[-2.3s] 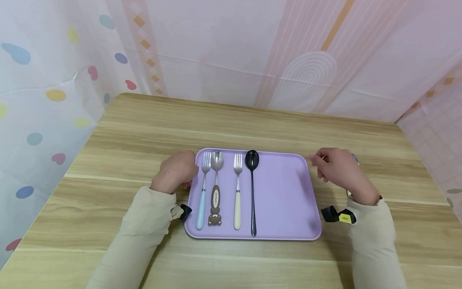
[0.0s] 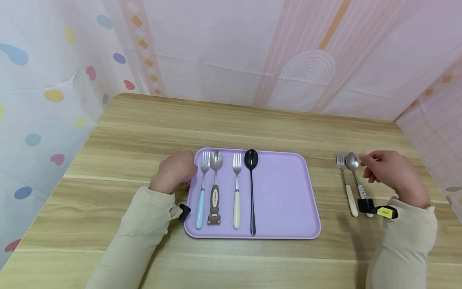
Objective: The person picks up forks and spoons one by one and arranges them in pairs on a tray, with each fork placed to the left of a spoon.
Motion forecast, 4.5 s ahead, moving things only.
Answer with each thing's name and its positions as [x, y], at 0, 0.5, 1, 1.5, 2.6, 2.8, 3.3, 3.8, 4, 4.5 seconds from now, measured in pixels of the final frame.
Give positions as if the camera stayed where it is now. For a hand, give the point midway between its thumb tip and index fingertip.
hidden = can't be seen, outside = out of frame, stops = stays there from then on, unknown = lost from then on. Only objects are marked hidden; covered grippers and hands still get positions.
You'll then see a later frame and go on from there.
cream-handled fork: [347, 185] [347, 185] [347, 185] [347, 185] [343, 183] [341, 180] [341, 176] [340, 169] [337, 167] [326, 165]
right hand: [347, 162] [339, 174] [337, 181] [334, 184] [330, 182] [332, 179] [332, 174] [329, 168] [327, 165] [316, 164]

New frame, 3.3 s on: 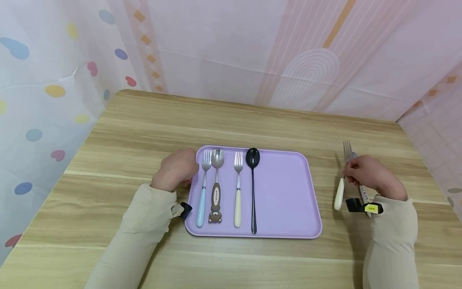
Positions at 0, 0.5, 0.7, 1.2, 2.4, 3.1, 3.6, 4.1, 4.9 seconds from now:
cream-handled fork: [343, 176] [343, 169] [339, 167] [328, 165] [296, 176] [289, 176] [281, 180] [279, 188] [280, 188]
right hand: [333, 174] [331, 167] [329, 165] [318, 163] [286, 172] [279, 173] [272, 176] [268, 183] [269, 186]

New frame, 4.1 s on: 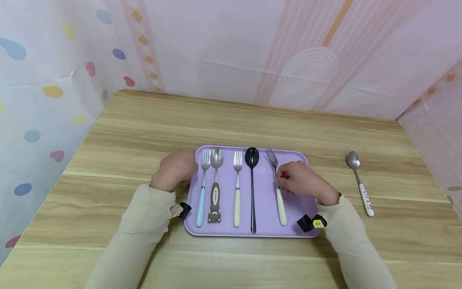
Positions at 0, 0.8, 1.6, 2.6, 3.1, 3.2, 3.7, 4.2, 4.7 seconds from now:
right hand: [267, 182] [268, 185] [269, 184] [333, 165] [356, 172] [357, 176] [352, 183] [345, 183] [346, 182]

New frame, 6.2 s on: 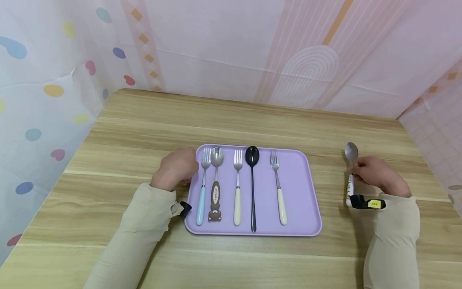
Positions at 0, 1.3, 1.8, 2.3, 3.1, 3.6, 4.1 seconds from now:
spoon with white patterned handle: [351, 174] [333, 170] [326, 171] [314, 175] [300, 180] [296, 183] [293, 183]
right hand: [341, 172] [322, 167] [315, 168] [303, 171] [288, 175] [284, 178] [282, 178]

